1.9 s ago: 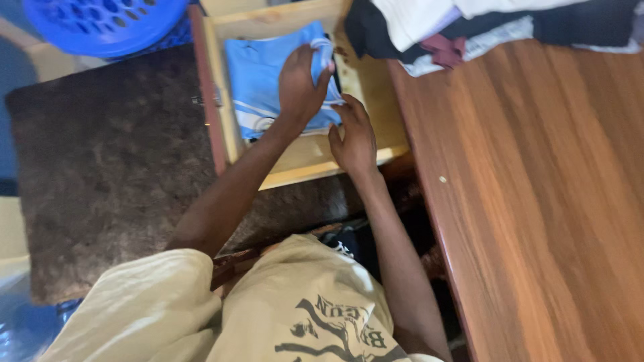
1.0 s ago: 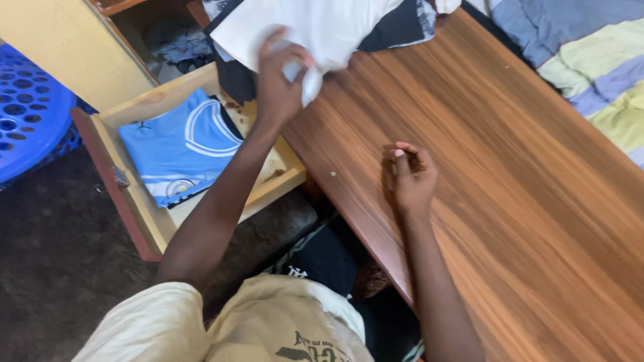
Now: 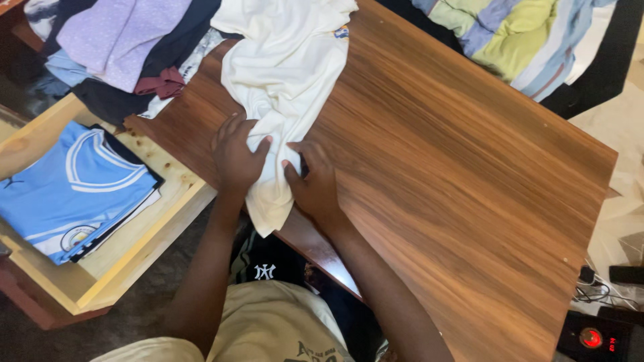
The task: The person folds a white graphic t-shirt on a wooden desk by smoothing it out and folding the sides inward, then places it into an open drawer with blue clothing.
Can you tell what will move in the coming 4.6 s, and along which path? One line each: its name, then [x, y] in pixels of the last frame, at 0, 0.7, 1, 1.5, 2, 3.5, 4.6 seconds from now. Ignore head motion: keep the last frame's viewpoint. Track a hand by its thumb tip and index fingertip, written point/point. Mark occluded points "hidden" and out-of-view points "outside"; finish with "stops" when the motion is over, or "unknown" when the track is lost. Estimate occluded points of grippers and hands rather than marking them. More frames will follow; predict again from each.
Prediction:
white t-shirt with flag graphic: [282, 80] [438, 183] [445, 204] [442, 206] [445, 203] [434, 235] [435, 227]
left hand: [267, 138]/[255, 121] [403, 259]/[417, 258] [387, 261]/[405, 249] [398, 252]/[408, 234] [391, 255]/[406, 230] [396, 134]/[393, 111] [373, 127]/[363, 123]
right hand: [285, 164]/[292, 146] [279, 199]/[281, 192] [274, 210]/[278, 200] [279, 236]/[286, 220] [285, 259]/[293, 236] [462, 162]/[469, 160] [492, 152]/[497, 152]

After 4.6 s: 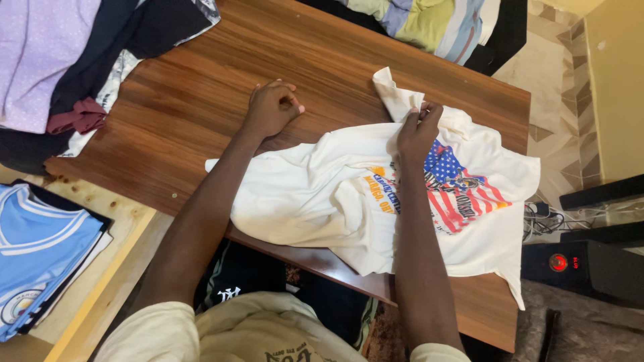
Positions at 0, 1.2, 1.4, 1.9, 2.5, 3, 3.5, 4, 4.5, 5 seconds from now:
white t-shirt with flag graphic: [387, 191] [388, 189] [388, 193] [393, 196] [385, 147] [384, 140] [330, 149] [320, 154] [320, 164] [318, 169]
left hand: [303, 109]/[293, 108] [305, 125]/[297, 105] [303, 135]/[294, 104] [250, 190]/[247, 173] [224, 36]/[215, 8] [280, 161]/[288, 139] [155, 109]/[172, 94] [255, 87]/[258, 71] [268, 99]/[254, 68] [268, 101]/[256, 70]
right hand: [417, 108]/[422, 107] [456, 119]/[449, 105] [467, 123]/[460, 106] [479, 130]/[474, 113] [496, 120]/[494, 93] [454, 130]/[458, 117] [460, 120]/[451, 104] [424, 177]/[438, 150] [417, 206]/[448, 193] [378, 224]/[379, 212]

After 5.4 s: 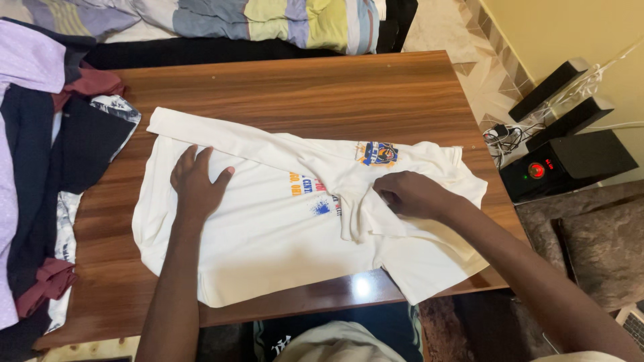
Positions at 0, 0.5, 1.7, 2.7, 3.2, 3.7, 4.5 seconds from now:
white t-shirt with flag graphic: [312, 206] [313, 214] [322, 187] [332, 187] [336, 186] [316, 184] [316, 174]
left hand: [232, 171]/[209, 148] [235, 171]/[212, 148] [241, 166]/[215, 143] [176, 103]/[175, 91] [211, 116]/[175, 104] [220, 106]/[197, 88] [218, 91]/[193, 74]
right hand: [388, 205]/[384, 195] [379, 205]/[379, 197] [416, 174]/[428, 140] [443, 207]/[429, 196] [440, 197]/[454, 163] [378, 117]/[396, 92] unknown

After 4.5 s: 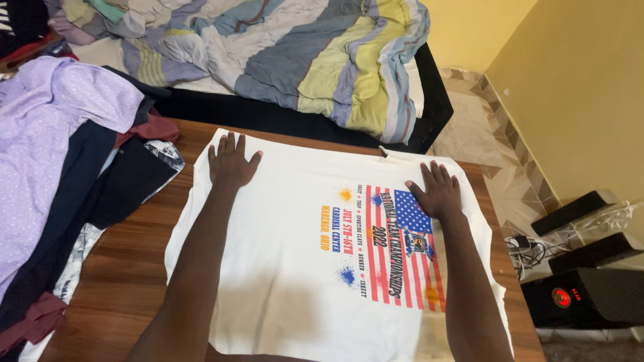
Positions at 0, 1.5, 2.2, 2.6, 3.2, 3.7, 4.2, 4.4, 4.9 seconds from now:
white t-shirt with flag graphic: [337, 246] [343, 236] [347, 239] [353, 239] [348, 239] [336, 246] [358, 260] [361, 260] [365, 263]
left hand: [260, 153]/[241, 134] [262, 147]/[244, 130] [260, 148]/[240, 129] [271, 167]/[252, 142] [173, 300]/[152, 284] [168, 316]/[147, 303] [274, 337]/[281, 318] outside/[294, 340] outside

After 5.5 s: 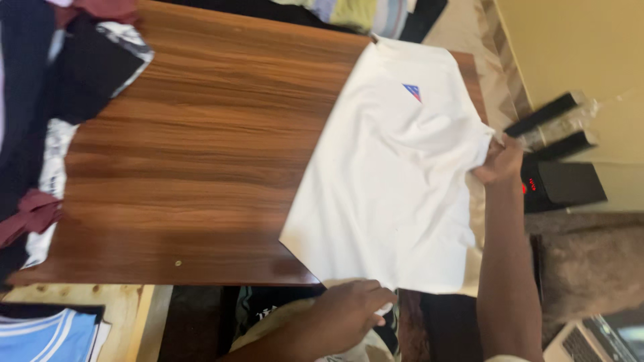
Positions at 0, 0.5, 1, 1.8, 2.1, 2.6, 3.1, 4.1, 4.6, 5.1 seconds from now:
white t-shirt with flag graphic: [392, 176] [412, 172] [411, 173] [415, 173] [418, 157] [350, 143] [331, 129] [341, 145] [350, 148] [352, 160]
left hand: [389, 324]/[397, 305] [356, 300]/[361, 296] [380, 311]/[382, 304] [375, 321]/[383, 318] [321, 282]/[316, 271] [190, 243]/[183, 237] [172, 233]/[156, 220] [178, 240]/[162, 229] [253, 168]/[235, 145] [232, 172]/[193, 147]
right hand: [496, 128]/[476, 122] [509, 133]/[506, 128] [518, 129]/[519, 126] [514, 111]/[522, 98] [491, 36]/[492, 33] outside [220, 19]/outside [143, 159]/[143, 129] [228, 268]/[218, 212] [313, 274]/[313, 207]

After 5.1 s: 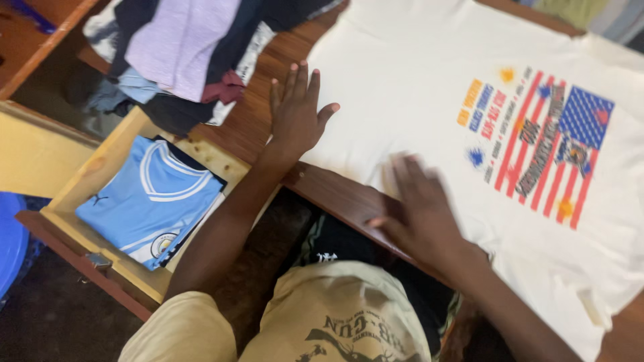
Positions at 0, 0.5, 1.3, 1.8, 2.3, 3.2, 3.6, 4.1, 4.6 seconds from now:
white t-shirt with flag graphic: [463, 131] [477, 140] [463, 124] [464, 123] [462, 130] [456, 128] [456, 129] [458, 125] [453, 119]
left hand: [337, 104]/[314, 71] [343, 140]/[324, 100] [349, 113]/[331, 71] [322, 115]/[296, 75] outside [378, 27]/outside [362, 39]/[336, 7] [362, 75]/[336, 42] [359, 110]/[334, 74]
right hand: [372, 223]/[399, 162] [467, 253]/[504, 212] [542, 244]/[590, 226] [544, 238]/[581, 213] [576, 98]/[625, 80] [579, 103]/[627, 88] [585, 99]/[635, 87] [595, 97]/[617, 96] [594, 93]/[590, 101]

